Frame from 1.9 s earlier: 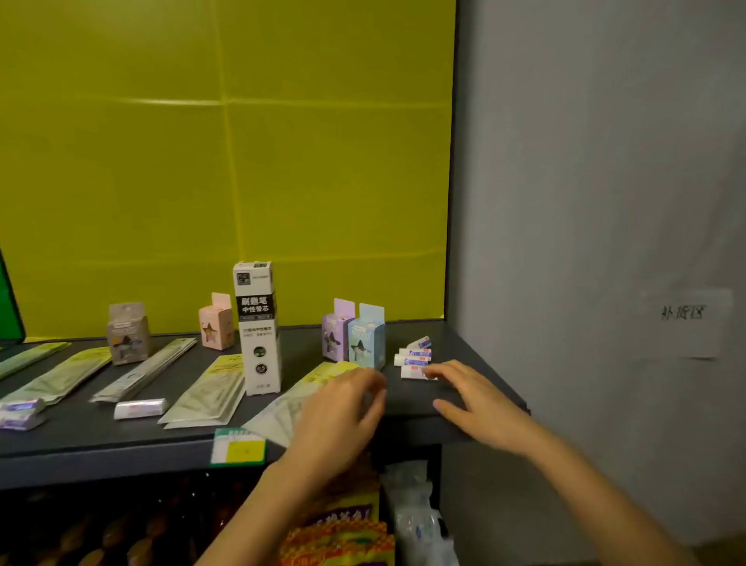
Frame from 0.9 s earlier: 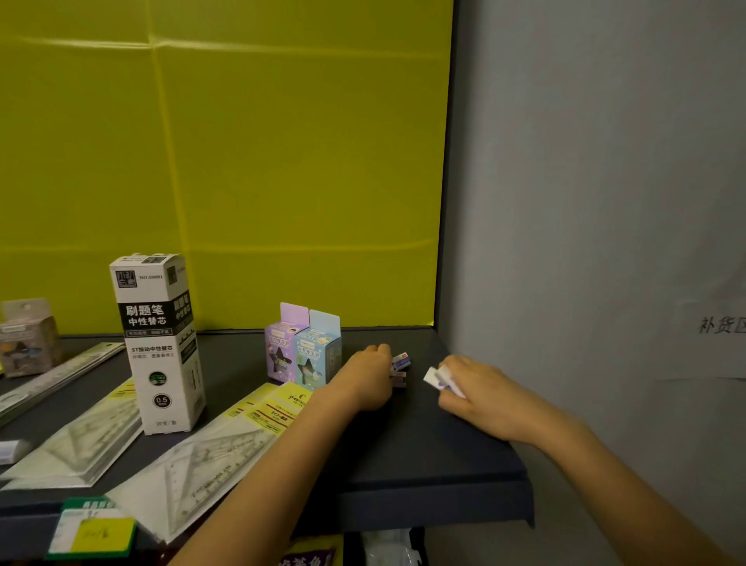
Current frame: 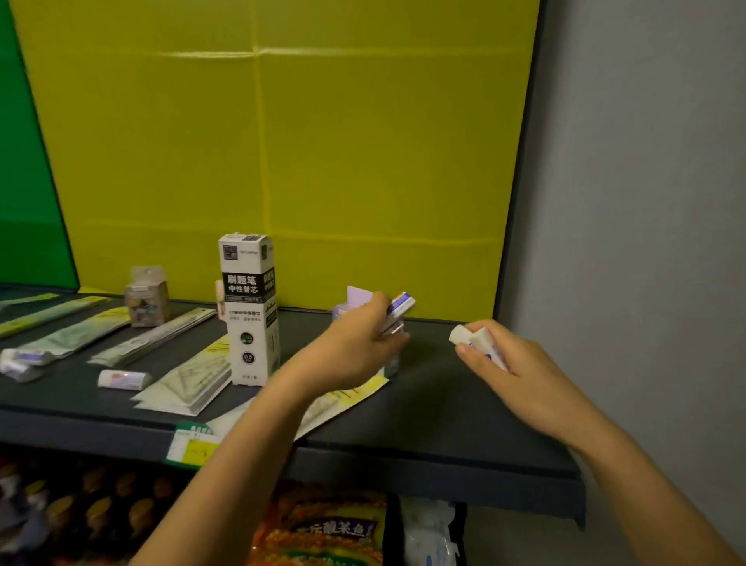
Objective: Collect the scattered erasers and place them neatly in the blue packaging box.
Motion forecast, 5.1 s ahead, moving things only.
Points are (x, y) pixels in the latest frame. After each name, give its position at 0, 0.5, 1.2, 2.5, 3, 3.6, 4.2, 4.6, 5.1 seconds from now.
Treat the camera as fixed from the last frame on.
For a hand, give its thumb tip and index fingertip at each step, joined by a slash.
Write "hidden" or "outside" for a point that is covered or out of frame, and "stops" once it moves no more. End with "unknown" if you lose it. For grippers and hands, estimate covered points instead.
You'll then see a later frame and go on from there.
first bunch of white erasers: (477, 343) (162, 366) outside outside outside outside outside outside outside
second bunch of white erasers: (396, 313) outside outside outside outside outside outside outside outside
left hand: (409, 328)/(391, 325) outside outside outside outside outside outside outside outside
right hand: (457, 339)/(450, 338) (117, 365)/(139, 362) outside outside outside outside outside outside outside

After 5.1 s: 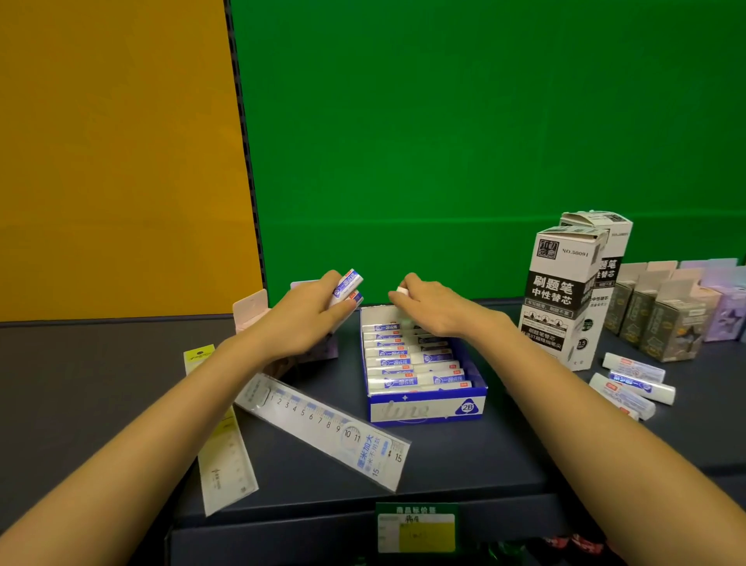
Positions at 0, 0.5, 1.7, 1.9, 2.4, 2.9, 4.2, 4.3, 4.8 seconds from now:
first bunch of white erasers: (404, 301) (380, 316) hidden hidden hidden hidden hidden hidden hidden
second bunch of white erasers: (345, 288) (337, 292) (386, 296) (391, 295) (389, 303) (400, 326) (402, 328) (403, 327) hidden
left hand: (357, 297)/(336, 303) (349, 300)/(331, 306) (397, 303)/(389, 305) (400, 297)/(392, 302) (379, 301)/(370, 313) (383, 319)/(382, 309) (396, 338)/(386, 331) (395, 326)/(389, 320) (563, 390)/(551, 386)
right hand: (388, 295)/(401, 297) (377, 324)/(371, 308) (393, 303)/(385, 296) (398, 299)/(392, 293) (427, 297)/(419, 296) (434, 308)/(426, 306) (429, 339)/(420, 336) (435, 337)/(417, 328) (651, 372)/(616, 357)

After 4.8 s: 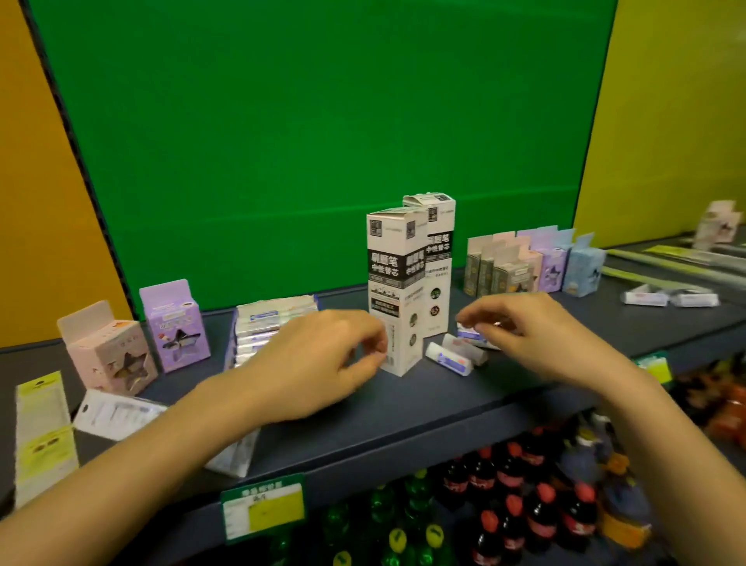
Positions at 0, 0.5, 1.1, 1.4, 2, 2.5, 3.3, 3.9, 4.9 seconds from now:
third bunch of white erasers: (456, 354) (473, 358) (482, 361) (479, 357) (424, 359) (217, 312) (222, 302) (248, 310) (263, 326)
fourth bunch of white erasers: (477, 336) (482, 331) (480, 330) (489, 329) (504, 295) (318, 313) (296, 318) stops
left hand: (388, 351)/(387, 349) (468, 363)/(479, 320) (489, 381)/(475, 355) (489, 379)/(472, 357) (447, 390)/(423, 368) (247, 329)/(227, 316) (237, 313)/(227, 310) (261, 313)/(248, 315) (269, 329)/(259, 327)
right hand: (471, 324)/(448, 316) (477, 343)/(466, 306) (478, 341)/(480, 328) (483, 340)/(489, 332) (494, 307)/(493, 306) (300, 323)/(293, 310) (289, 316)/(291, 312) (298, 318)/(296, 317) (298, 314)/(296, 315)

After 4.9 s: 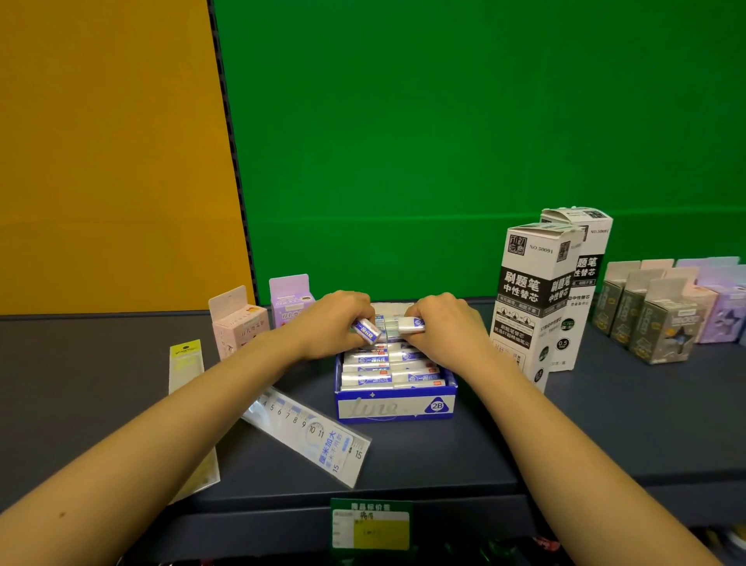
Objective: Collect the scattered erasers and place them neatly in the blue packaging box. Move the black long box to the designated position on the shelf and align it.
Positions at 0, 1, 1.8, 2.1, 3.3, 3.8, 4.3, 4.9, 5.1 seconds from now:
third bunch of white erasers: (368, 329) (368, 341) (372, 344) (373, 346) hidden hidden hidden hidden hidden
fourth bunch of white erasers: (404, 326) (400, 335) (400, 345) (400, 345) hidden hidden hidden hidden hidden
tall black-and-white pen refill box: (534, 307) (534, 307) (534, 307) (534, 307) (641, 332) outside outside hidden outside
tall black-and-white pen refill box: (578, 288) (578, 288) (578, 288) (578, 288) (578, 288) (614, 280) outside outside outside
left hand: (375, 333)/(364, 329) (379, 339)/(374, 330) (373, 341)/(375, 338) (376, 343)/(376, 342) (540, 299)/(507, 263) (645, 287)/(618, 243) outside outside outside
right hand: (405, 324)/(402, 324) (396, 329)/(390, 326) (401, 339)/(393, 333) (400, 333)/(394, 338) (594, 338)/(628, 299) outside outside unknown

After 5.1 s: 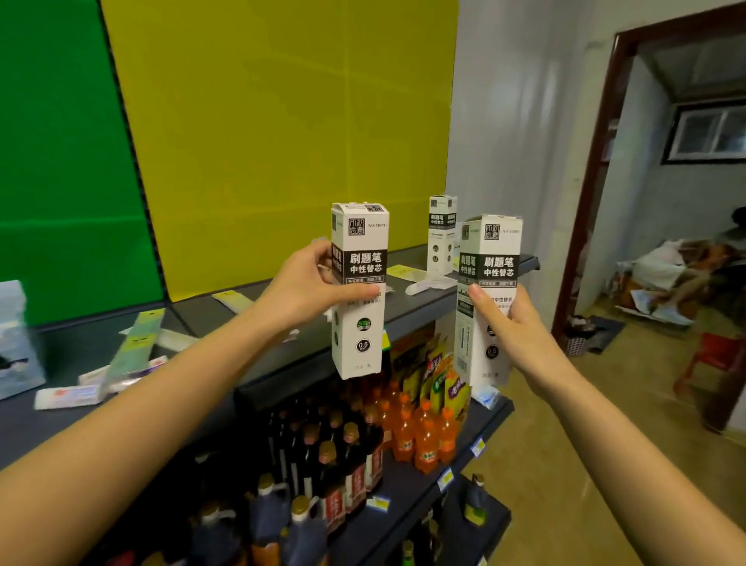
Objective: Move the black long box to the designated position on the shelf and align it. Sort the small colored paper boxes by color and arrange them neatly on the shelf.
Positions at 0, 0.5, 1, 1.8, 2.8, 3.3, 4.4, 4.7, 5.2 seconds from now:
tall black-and-white pen refill box: (487, 301) (515, 223) (482, 200) (421, 209) (425, 222) stops
tall black-and-white pen refill box: (359, 291) (425, 215) (427, 206) (404, 219) (398, 224) stops
small purple paper box: hidden hidden (440, 242) (440, 242) (440, 242) (440, 242) (479, 222) (487, 205) (438, 285)
small light blue paper box: hidden (460, 241) (460, 241) (460, 241) (460, 241) (462, 237) (503, 212) (520, 198) (458, 247)
left hand: (378, 289)/(360, 253) (433, 214)/(414, 195) (429, 204)/(409, 190) (407, 221)/(393, 206) (397, 207)/(388, 195) (493, 212)/(489, 212) (489, 219)/(478, 211) (499, 204)/(482, 190) (456, 276)/(441, 254)
right hand: (469, 283)/(471, 266) (503, 213)/(513, 206) (482, 190)/(483, 186) (421, 202)/(422, 192) (447, 209)/(439, 202) (460, 240)/(454, 230) (500, 214)/(497, 204) (517, 202)/(506, 194) (458, 248)/(443, 239)

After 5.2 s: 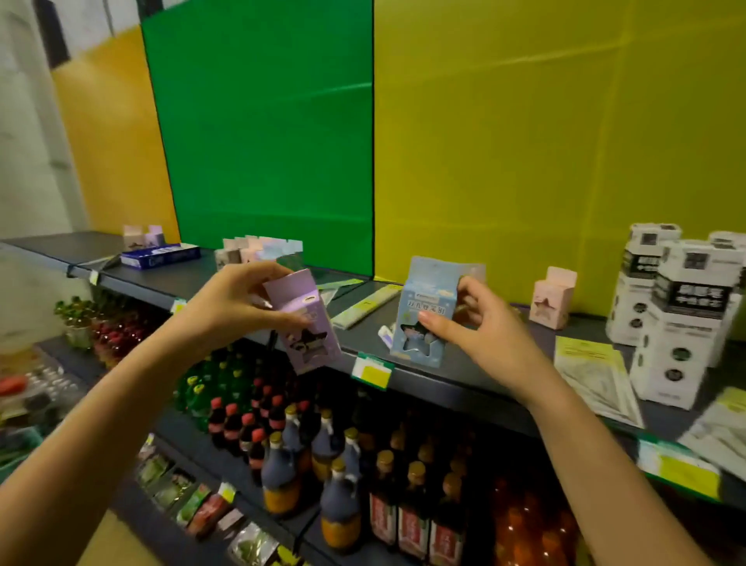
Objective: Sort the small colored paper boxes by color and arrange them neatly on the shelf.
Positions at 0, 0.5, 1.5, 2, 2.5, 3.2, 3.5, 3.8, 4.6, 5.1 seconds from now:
small purple paper box: (304, 323) (134, 294) (191, 249) (168, 248) (197, 256) (222, 257) (227, 257) (229, 256) (210, 246) (210, 246)
small light blue paper box: (425, 313) (237, 285) (242, 234) (228, 237) (248, 260) (258, 273) (259, 272) stops
left hand: (310, 322)/(308, 291) (143, 296)/(134, 264) (197, 251)/(203, 236) (181, 253)/(186, 237) (210, 261)/(222, 244) (236, 260)/(244, 243) (241, 260)/(250, 243) (244, 258)/(254, 240) (229, 243)/(240, 236) (231, 256)/(239, 259)
right hand: (418, 313)/(428, 294) (221, 283)/(241, 262) (230, 231)/(243, 218) (215, 232)/(228, 216) (233, 254)/(246, 236) (241, 265)/(255, 244) (244, 265)/(256, 246) (246, 263)/(258, 244) (286, 256)/(298, 260) (288, 281)/(298, 290)

